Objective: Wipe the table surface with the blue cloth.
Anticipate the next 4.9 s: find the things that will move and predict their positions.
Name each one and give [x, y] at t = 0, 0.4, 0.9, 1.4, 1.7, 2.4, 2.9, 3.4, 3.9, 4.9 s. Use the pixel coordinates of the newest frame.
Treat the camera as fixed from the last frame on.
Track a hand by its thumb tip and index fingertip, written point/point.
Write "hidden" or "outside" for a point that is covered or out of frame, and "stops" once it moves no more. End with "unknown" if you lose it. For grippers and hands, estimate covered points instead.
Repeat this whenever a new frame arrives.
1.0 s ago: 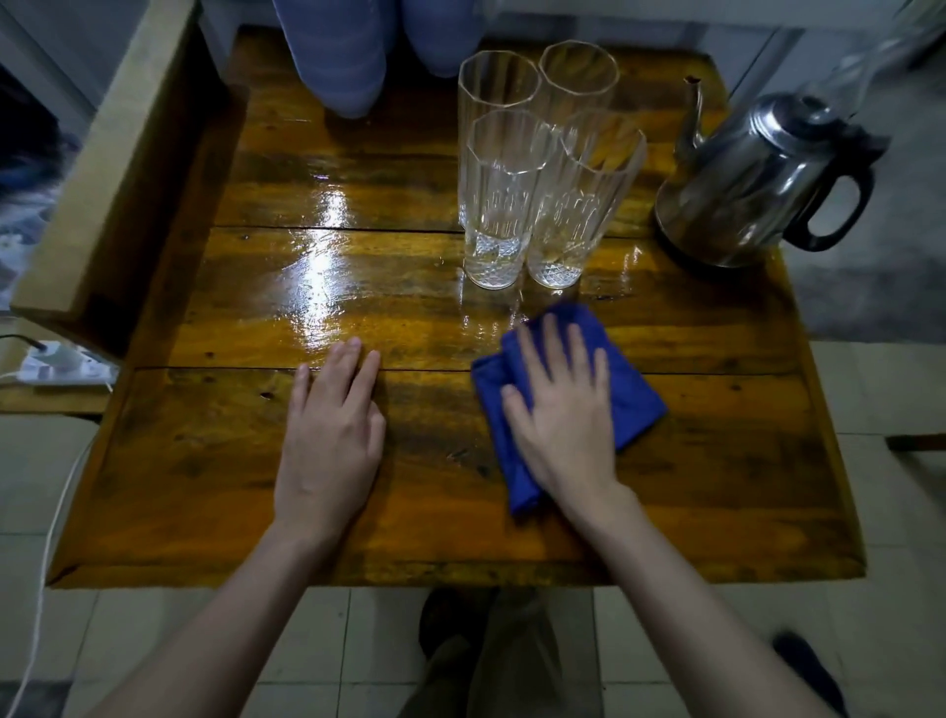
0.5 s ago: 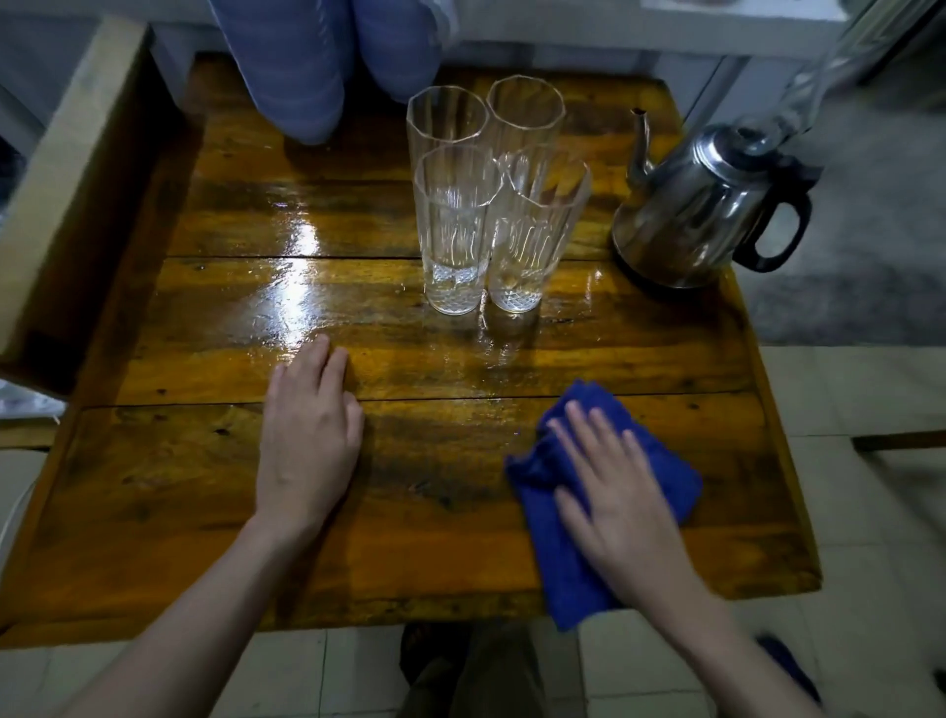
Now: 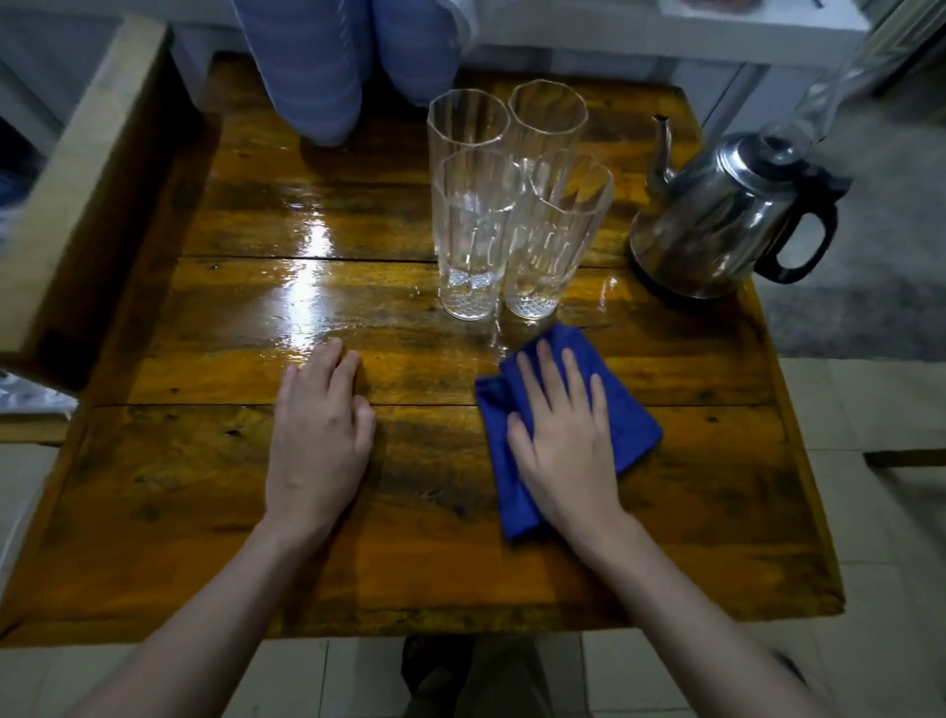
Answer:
blue cloth: [563, 425] [426, 502] [372, 344] [334, 257] [282, 240] [357, 401] [397, 505] [480, 454] [584, 526] [694, 497]
left hand: [357, 393]/[350, 353] [249, 382]/[230, 337] [247, 375]/[218, 328] [247, 378]/[222, 333] [235, 374]/[203, 336] [200, 363]/[171, 333] [194, 374]/[197, 342] [345, 460]/[338, 406] [412, 476]/[399, 417] [424, 472]/[412, 413]
right hand: [514, 412]/[526, 355] [369, 526]/[360, 444] [310, 340]/[353, 274] [278, 248]/[298, 202] [230, 236]/[226, 195] [292, 402]/[293, 344] [357, 519]/[345, 447] [419, 442]/[438, 379] [542, 502]/[551, 434] [646, 465]/[685, 417]

